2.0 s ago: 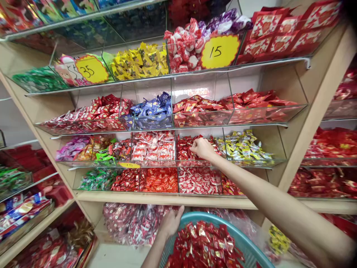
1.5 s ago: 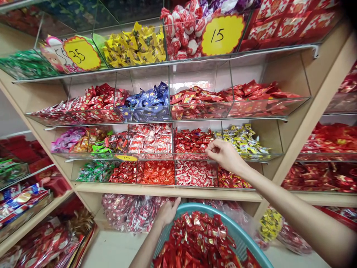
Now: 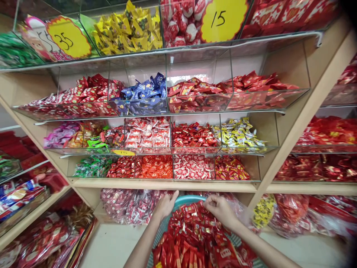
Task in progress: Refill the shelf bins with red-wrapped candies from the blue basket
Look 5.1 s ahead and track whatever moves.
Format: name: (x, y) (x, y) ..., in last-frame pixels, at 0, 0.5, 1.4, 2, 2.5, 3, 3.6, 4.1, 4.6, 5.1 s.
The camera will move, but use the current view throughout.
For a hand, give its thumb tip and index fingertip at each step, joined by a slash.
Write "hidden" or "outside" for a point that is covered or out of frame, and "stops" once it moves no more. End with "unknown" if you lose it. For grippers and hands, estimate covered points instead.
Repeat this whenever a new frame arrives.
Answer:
blue plastic basket of red candies: (201, 238) (201, 225) (199, 221) (200, 223) (200, 225) (199, 224) (202, 233) (198, 232) (199, 225) (198, 213)
red-wrapped candy: hidden hidden hidden hidden hidden hidden (189, 150) (190, 204) hidden hidden
right hand: (204, 203)/(208, 209) (198, 152)/(197, 155) (175, 146)/(178, 142) (176, 148)/(176, 141) (177, 148)/(176, 141) (179, 143)/(177, 139) (191, 147)/(195, 152) (194, 202)/(194, 205) (190, 195)/(192, 195) (183, 136)/(181, 136)

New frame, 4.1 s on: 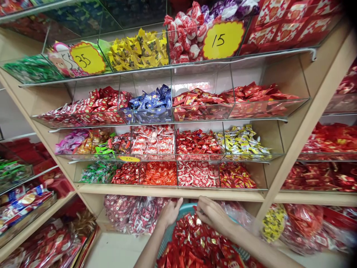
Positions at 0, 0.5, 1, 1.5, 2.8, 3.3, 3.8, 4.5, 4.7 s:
blue plastic basket of red candies: (204, 243) (205, 235) (204, 222) (204, 220) (207, 236) (208, 242) (205, 238) (206, 228) (207, 230)
red-wrapped candy: hidden hidden hidden hidden (188, 156) (203, 211) (210, 214) hidden hidden
right hand: (200, 210)/(200, 214) (195, 202)/(197, 203) (188, 143)/(186, 143) (181, 145)/(179, 145) (191, 154)/(189, 158) (202, 207)/(205, 214) (210, 209)/(213, 217) (199, 151)/(204, 153) (198, 152)/(203, 153)

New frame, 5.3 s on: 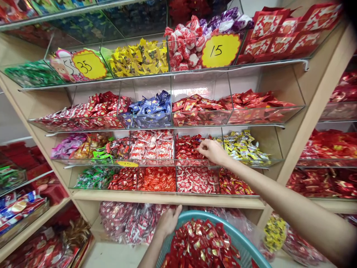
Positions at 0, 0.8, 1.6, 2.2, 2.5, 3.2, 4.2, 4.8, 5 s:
blue plastic basket of red candies: (208, 246) (208, 256) (206, 238) (207, 239) (206, 241) (208, 258) (207, 256) (207, 256) (206, 254)
red-wrapped candy: (199, 150) (205, 218) hidden hidden hidden hidden hidden hidden hidden
red-wrapped candy: hidden hidden hidden hidden (199, 151) (189, 214) (191, 237) hidden hidden
right hand: (198, 149)/(201, 153) (206, 217)/(210, 222) (201, 159)/(201, 161) (200, 152)/(199, 153) (201, 150)/(199, 152) (193, 213)/(193, 215) (193, 240)/(196, 241) (195, 241)/(199, 241) (192, 238)/(194, 238)

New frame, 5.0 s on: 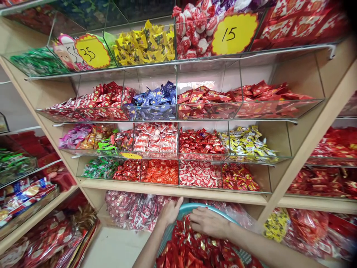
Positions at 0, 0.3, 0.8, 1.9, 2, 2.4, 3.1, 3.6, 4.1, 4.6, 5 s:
blue plastic basket of red candies: (205, 243) (207, 234) (206, 228) (208, 235) (208, 239) (205, 243) (204, 240) (206, 231) (206, 228) (206, 230) (207, 241)
red-wrapped candy: hidden hidden hidden (213, 142) (206, 157) (194, 214) hidden hidden hidden hidden hidden
red-wrapped candy: hidden hidden hidden hidden hidden hidden hidden hidden hidden (214, 136) (200, 192)
right hand: (192, 228)/(195, 228) (195, 206)/(193, 205) (211, 144)/(212, 146) (212, 139)/(212, 142) (207, 155)/(207, 159) (194, 212)/(197, 215) (188, 209)/(190, 212) (201, 171)/(200, 172) (215, 143)/(216, 144) (215, 137)/(216, 139) (201, 188)/(204, 191)

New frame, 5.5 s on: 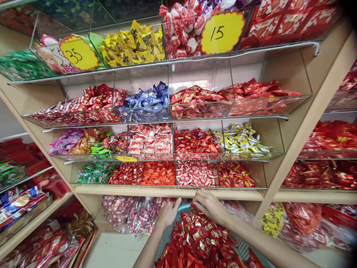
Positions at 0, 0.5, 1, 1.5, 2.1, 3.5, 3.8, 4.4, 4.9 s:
blue plastic basket of red candies: (204, 243) (203, 241) (203, 240) (206, 232) (205, 231) (203, 228) (191, 220) (202, 223) (205, 229)
orange-red wrapped candy: hidden hidden hidden hidden hidden (160, 197) (157, 174) hidden hidden
right hand: (194, 202)/(194, 206) (193, 203)/(193, 206) (193, 208)/(194, 211) (201, 171)/(202, 172) (212, 141)/(213, 143) (166, 191)/(168, 193) (158, 176)/(157, 177) (195, 149)/(193, 150) (201, 145)/(202, 145)

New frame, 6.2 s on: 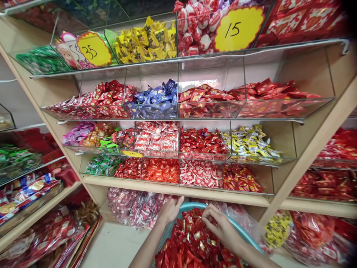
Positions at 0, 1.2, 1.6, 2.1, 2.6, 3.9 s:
blue plastic basket of red candies: (205, 242) (206, 242) (207, 234) (206, 229) (206, 228) (203, 244)
red-wrapped candy: hidden hidden hidden hidden (200, 140) (184, 212)
right hand: (204, 217)/(205, 222) (203, 214)/(202, 220) (208, 193)/(207, 196) (208, 143)/(208, 143) (202, 144)/(201, 142) (187, 210)/(186, 216)

